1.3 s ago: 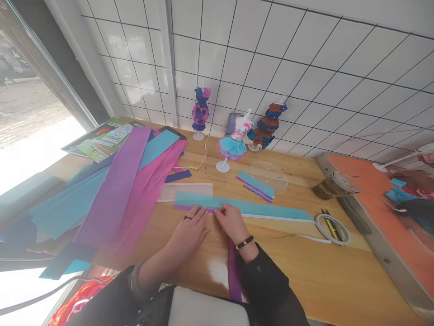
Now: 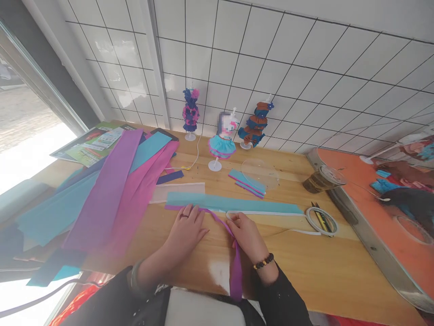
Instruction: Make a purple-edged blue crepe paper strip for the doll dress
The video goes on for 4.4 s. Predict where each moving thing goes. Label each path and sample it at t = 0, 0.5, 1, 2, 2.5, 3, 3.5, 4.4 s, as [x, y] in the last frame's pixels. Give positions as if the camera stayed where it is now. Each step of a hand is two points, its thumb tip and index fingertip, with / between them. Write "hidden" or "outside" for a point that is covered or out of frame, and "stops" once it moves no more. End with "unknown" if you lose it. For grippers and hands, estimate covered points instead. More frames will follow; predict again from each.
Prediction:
narrow purple crepe paper strip: [225, 225] [224, 219] [224, 218] [239, 212] stops
white tape backing strip: [273, 223] [264, 212] [295, 216] [305, 248] stops
left hand: [206, 228]/[206, 214] [206, 228]/[206, 213] [206, 228]/[206, 213] [205, 224]/[206, 212] [224, 238]/[224, 219] [231, 246]/[230, 222] stops
right hand: [229, 219]/[229, 222] [260, 213]/[261, 219] [296, 221]/[301, 220] [245, 213]/[247, 222] [247, 212]/[249, 221] [247, 211]/[249, 219] [250, 215]/[252, 223] [248, 211]/[250, 218]

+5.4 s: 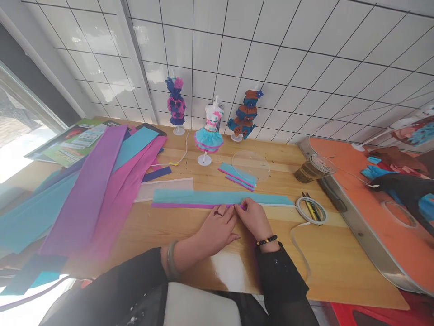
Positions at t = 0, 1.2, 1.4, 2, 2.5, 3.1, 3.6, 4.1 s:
long blue crepe paper strip: [220, 197] [220, 197] [220, 197] [220, 197] [222, 199] [220, 199] [215, 197] [209, 195]
narrow purple crepe paper strip: [229, 206] [238, 208] [239, 207] [238, 207] [231, 206] [231, 206] [245, 212] [247, 204]
white tape backing strip: [294, 240] [294, 231] [275, 209] [323, 243] [291, 219] [344, 253] stops
left hand: [239, 237]/[238, 214] [240, 237]/[239, 216] [241, 238]/[239, 216] [241, 237]/[239, 218] [204, 212]/[207, 199] [166, 198]/[162, 189] [246, 214]/[250, 203] [245, 194]/[239, 194]
right hand: [238, 205]/[242, 210] [258, 222]/[258, 228] [275, 216]/[274, 221] [345, 236]/[343, 240] [293, 226]/[293, 218] [263, 226]/[259, 226] [284, 213]/[282, 214] [295, 197]/[291, 197]

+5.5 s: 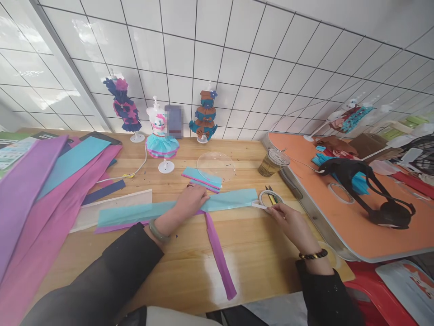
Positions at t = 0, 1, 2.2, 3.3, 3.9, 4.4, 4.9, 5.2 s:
white tape backing strip: [263, 207] [271, 231] [283, 239] [300, 225] stops
left hand: [208, 197]/[204, 199] [207, 197]/[205, 199] [208, 197]/[206, 198] [212, 204]/[224, 205] [224, 215]/[225, 205] [223, 216]/[221, 209] [222, 212]/[223, 208] [217, 198]/[222, 190]
right hand: [271, 209]/[272, 215] [270, 208]/[267, 206] [280, 204]/[280, 204] [253, 207]/[247, 199] [258, 196]/[257, 190] [257, 196]/[256, 190] [260, 193]/[261, 187] [238, 213]/[236, 213]

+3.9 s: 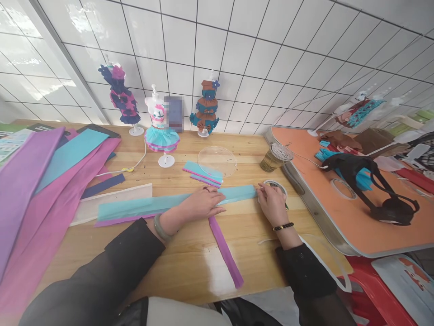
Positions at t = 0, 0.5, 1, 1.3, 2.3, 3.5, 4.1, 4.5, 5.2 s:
narrow purple crepe paper strip: [212, 219] [212, 219] [212, 219] [208, 211] [220, 204] [220, 203] [221, 202] stops
left hand: [224, 210]/[225, 200] [224, 211]/[222, 204] [223, 207]/[224, 203] [218, 193]/[224, 185] [221, 201]/[227, 189] [219, 204]/[218, 205] [221, 202]/[226, 198] [220, 200]/[226, 199] [220, 202]/[227, 203]
right hand: [259, 192]/[258, 185] [258, 191]/[258, 186] [261, 188]/[262, 182] [240, 208]/[237, 208] [233, 202]/[234, 209] [245, 201]/[245, 207] [247, 198]/[247, 204] [246, 197]/[248, 203] [247, 196]/[248, 200]

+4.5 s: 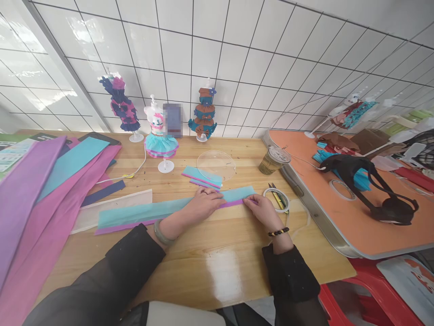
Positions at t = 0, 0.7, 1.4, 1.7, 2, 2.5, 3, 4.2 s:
narrow purple crepe paper strip: [222, 206] [224, 205] [178, 217] [179, 216] [179, 217] [180, 216] [183, 214] [159, 221]
left hand: [220, 204]/[226, 203] [220, 206]/[227, 207] [241, 207]/[243, 203] [244, 209]/[245, 203] [245, 209]/[247, 202] [249, 213]/[251, 201] [254, 214]/[255, 200] [256, 209]/[257, 195]
right hand: [246, 200]/[247, 206] [246, 200]/[248, 204] [249, 199]/[250, 202] [253, 201]/[254, 202] [256, 202]/[257, 208] [270, 199]/[269, 202] stops

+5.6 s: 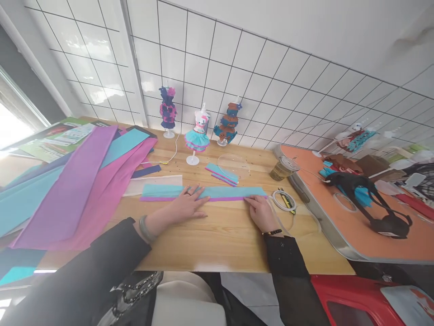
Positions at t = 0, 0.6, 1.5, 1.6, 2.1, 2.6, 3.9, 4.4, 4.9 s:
narrow purple crepe paper strip: [209, 199] [204, 201] stops
yellow and black thread snips: [285, 199] [285, 199] [289, 200] [288, 199] [292, 200] hidden [243, 208] stops
left hand: [206, 215]/[210, 198] [183, 181]/[183, 182] [185, 192]/[184, 192] [186, 192]/[183, 193] [185, 194]/[183, 193] [171, 197]/[167, 196] [154, 201]/[151, 198] stops
right hand: [253, 205]/[244, 200] [292, 210]/[290, 205] [293, 199]/[292, 201] [292, 196]/[291, 197] [293, 204]/[291, 194] unknown

